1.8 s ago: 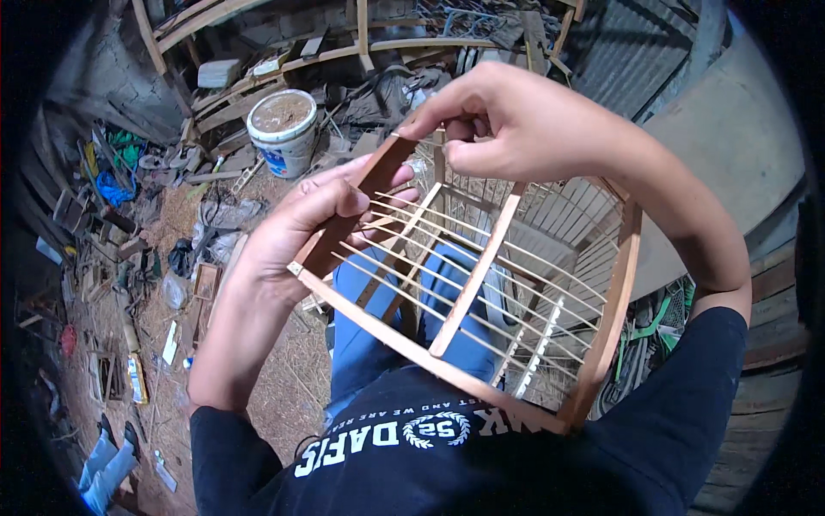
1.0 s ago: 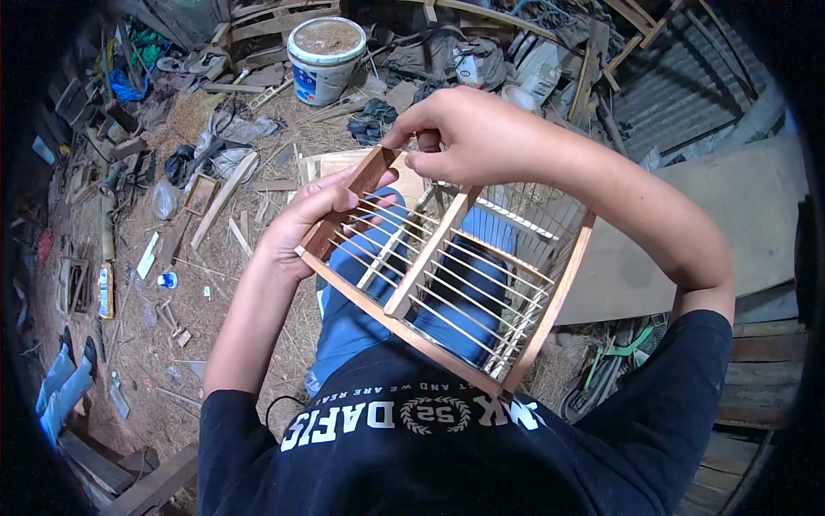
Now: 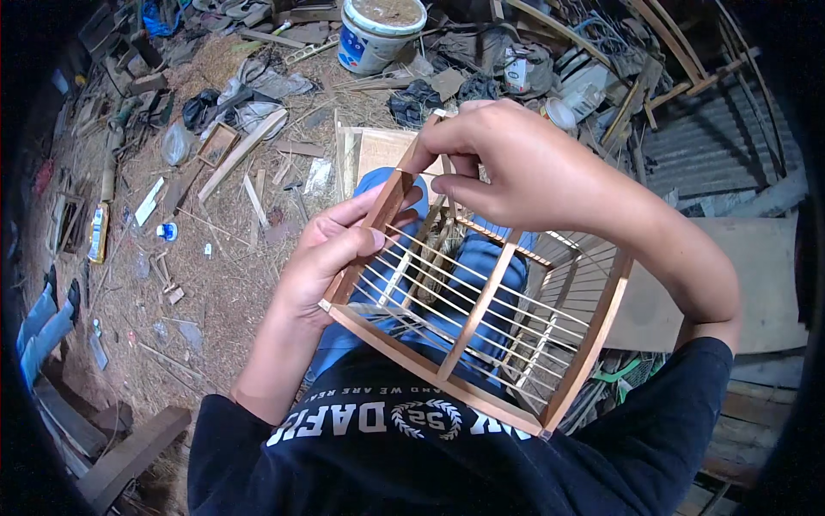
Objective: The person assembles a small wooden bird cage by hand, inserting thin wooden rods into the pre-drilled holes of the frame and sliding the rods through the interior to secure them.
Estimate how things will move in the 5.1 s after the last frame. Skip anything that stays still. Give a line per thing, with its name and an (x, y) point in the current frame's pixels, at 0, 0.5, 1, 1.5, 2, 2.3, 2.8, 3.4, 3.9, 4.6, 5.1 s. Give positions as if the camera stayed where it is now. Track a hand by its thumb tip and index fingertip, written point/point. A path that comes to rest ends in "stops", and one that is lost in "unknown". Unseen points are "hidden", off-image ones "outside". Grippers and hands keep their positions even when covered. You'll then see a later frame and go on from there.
small wooden bird cage: (480, 281) (472, 271) (474, 267) (473, 267) (475, 264) (475, 263) (478, 264) (490, 267) (502, 270) (503, 270) (506, 282)
left hand: (379, 236)/(405, 188) (378, 237)/(405, 185) (382, 234)/(404, 182) (379, 230)/(403, 183) (379, 227)/(397, 181) (379, 226)/(397, 180) (382, 230)/(400, 182) (399, 233)/(419, 184) (420, 236)/(434, 182) (417, 241)/(432, 187) (414, 253)/(428, 191)
right hand: (448, 184)/(425, 169) (439, 192)/(412, 182) (449, 189)/(421, 185) (446, 176)/(422, 175) (453, 172)/(430, 168) (455, 172)/(434, 167) (458, 173)/(431, 167) (457, 178)/(465, 168) (460, 187)/(477, 175) (496, 199)/(495, 188) (504, 209)/(503, 201)

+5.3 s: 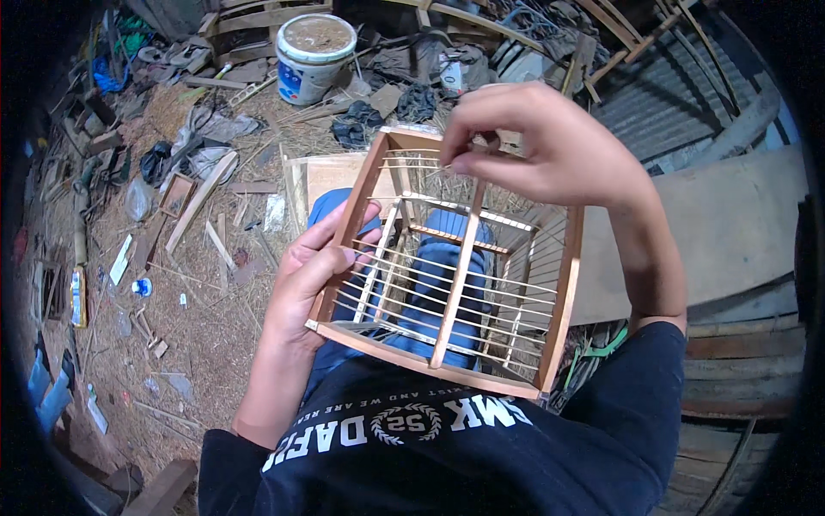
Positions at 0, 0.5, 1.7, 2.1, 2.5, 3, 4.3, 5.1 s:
small wooden bird cage: (451, 262) (479, 262) (538, 265) (540, 270) (542, 268) (541, 263) (540, 265) (551, 264)
left hand: (347, 253)/(356, 200) (375, 253)/(371, 176) (482, 223)/(508, 210) (495, 227)/(521, 215) (484, 217)/(527, 196) (500, 238)/(504, 194) (495, 248)/(494, 183) (519, 242)/(500, 149)
right hand: (465, 168)/(458, 155) (544, 234)/(551, 225) (590, 265)/(593, 251) (595, 273)/(594, 261) (598, 270)/(599, 256) (597, 270)/(593, 250) (597, 286)/(583, 224) (595, 278)/(593, 211)

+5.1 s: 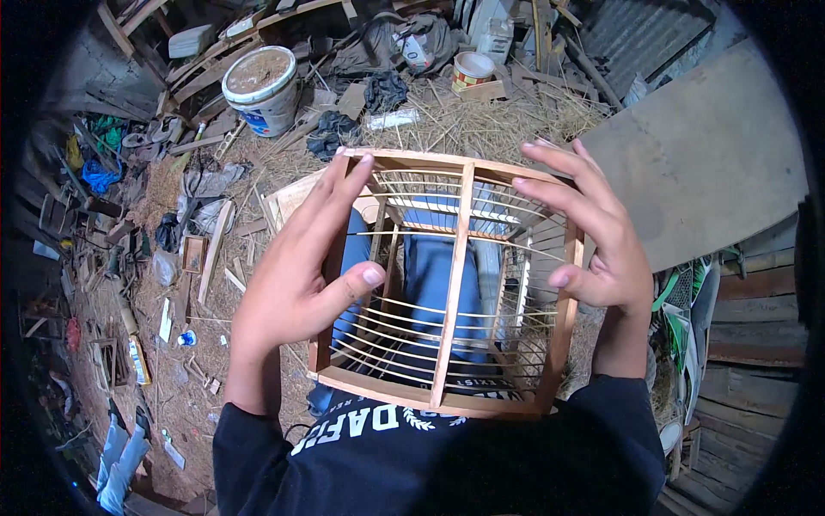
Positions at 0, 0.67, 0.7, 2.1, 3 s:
small wooden bird cage: (449, 284) (446, 290) (445, 288) (423, 117) (421, 145)
left hand: (383, 271)/(352, 152) (274, 226)/(313, 171) (271, 226)/(312, 172) (320, 152)/(354, 158) (338, 158)/(361, 166)
right hand: (540, 284)/(528, 176) (487, 309)/(486, 299) (486, 308)/(488, 300) (430, 88)/(429, 88) (419, 125)/(423, 124)

